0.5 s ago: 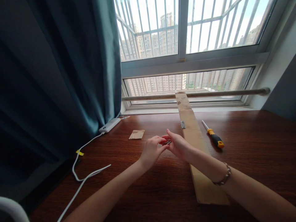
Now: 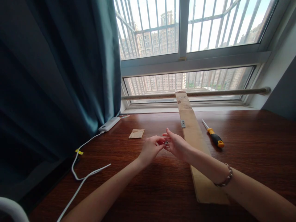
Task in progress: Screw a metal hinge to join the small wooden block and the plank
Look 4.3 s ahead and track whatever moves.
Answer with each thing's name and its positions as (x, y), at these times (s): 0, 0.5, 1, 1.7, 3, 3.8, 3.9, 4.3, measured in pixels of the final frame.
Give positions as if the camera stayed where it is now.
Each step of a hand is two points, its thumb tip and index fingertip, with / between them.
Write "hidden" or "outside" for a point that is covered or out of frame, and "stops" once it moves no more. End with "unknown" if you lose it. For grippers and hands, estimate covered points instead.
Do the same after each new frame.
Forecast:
bunch of small metal screws: (166, 144) (163, 143) (147, 132) hidden (145, 132) stops
yellow and black screwdriver: (211, 132) (211, 132) (211, 132) (211, 132) (214, 122) (205, 103) (204, 103) (202, 104)
left hand: (166, 145)/(168, 143) (162, 143)/(164, 143) (145, 134)/(145, 133) (146, 132)/(144, 132) (179, 125)/(181, 123) (185, 123)/(187, 125) stops
right hand: (167, 129)/(164, 134) (167, 128)/(164, 134) (179, 116)/(175, 121) (183, 112)/(178, 117) (209, 122)/(208, 117) (204, 100)/(202, 109) (203, 101)/(201, 110) (200, 104)/(199, 111)

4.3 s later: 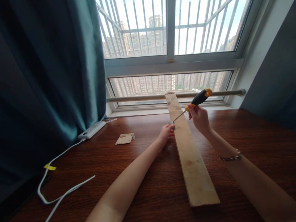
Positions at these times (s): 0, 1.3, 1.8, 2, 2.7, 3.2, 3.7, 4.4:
right hand: (189, 105)/(189, 113) (185, 101)/(191, 94) (185, 101)/(192, 93) (182, 101)/(192, 100) (182, 103)/(188, 101) (183, 101)/(191, 103) (182, 102)/(191, 100) (184, 103)/(189, 102)

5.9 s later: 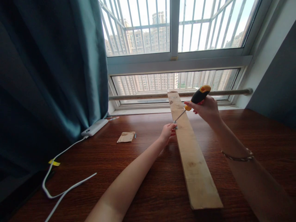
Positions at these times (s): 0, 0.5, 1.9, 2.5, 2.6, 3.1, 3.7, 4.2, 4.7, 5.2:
left hand: (177, 125)/(178, 126) (177, 125)/(178, 126) (177, 125)/(176, 126) (177, 124)/(177, 127) (177, 125)/(177, 127) (176, 124)/(178, 131) (176, 125)/(174, 134) stops
right hand: (186, 103)/(193, 103) (188, 105)/(191, 101) (185, 101)/(198, 95) (186, 102)/(194, 99) (185, 101)/(193, 100) (190, 100)/(196, 100) (185, 104)/(193, 103) (184, 105)/(194, 100) (185, 107)/(190, 102) (186, 108)/(190, 103)

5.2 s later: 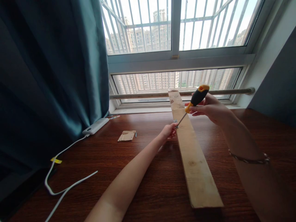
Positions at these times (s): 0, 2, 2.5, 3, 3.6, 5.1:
right hand: (187, 107)/(191, 102) (186, 103)/(197, 95) (190, 104)/(197, 102) (191, 106)/(197, 101) (191, 105)/(197, 100) (186, 105)/(193, 99)

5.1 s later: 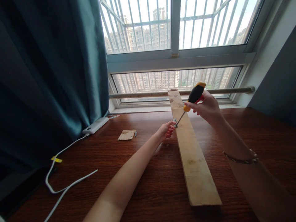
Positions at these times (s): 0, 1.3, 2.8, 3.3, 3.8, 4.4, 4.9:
right hand: (186, 104)/(193, 98) (188, 108)/(190, 101) (193, 95)/(200, 92) (189, 98)/(195, 94) (190, 99)/(198, 87) (193, 99)/(200, 86) (196, 98)/(199, 83)

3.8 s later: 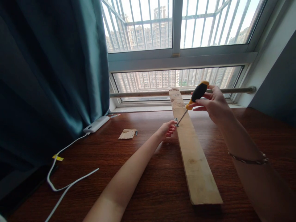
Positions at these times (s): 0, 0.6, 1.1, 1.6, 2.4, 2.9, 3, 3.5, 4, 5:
yellow and black screwdriver: (191, 104) (193, 105) (192, 105) (193, 104) (190, 103) (196, 106) (195, 106) (192, 106) (190, 105) (200, 98)
right hand: (192, 98)/(200, 86) (195, 98)/(202, 86) (198, 98)/(201, 82) (200, 94)/(206, 82) (197, 94)/(200, 80) (194, 95)/(206, 80) (193, 97)/(202, 84) (193, 100)/(199, 83) (196, 97)/(202, 83) (206, 95)/(215, 72)

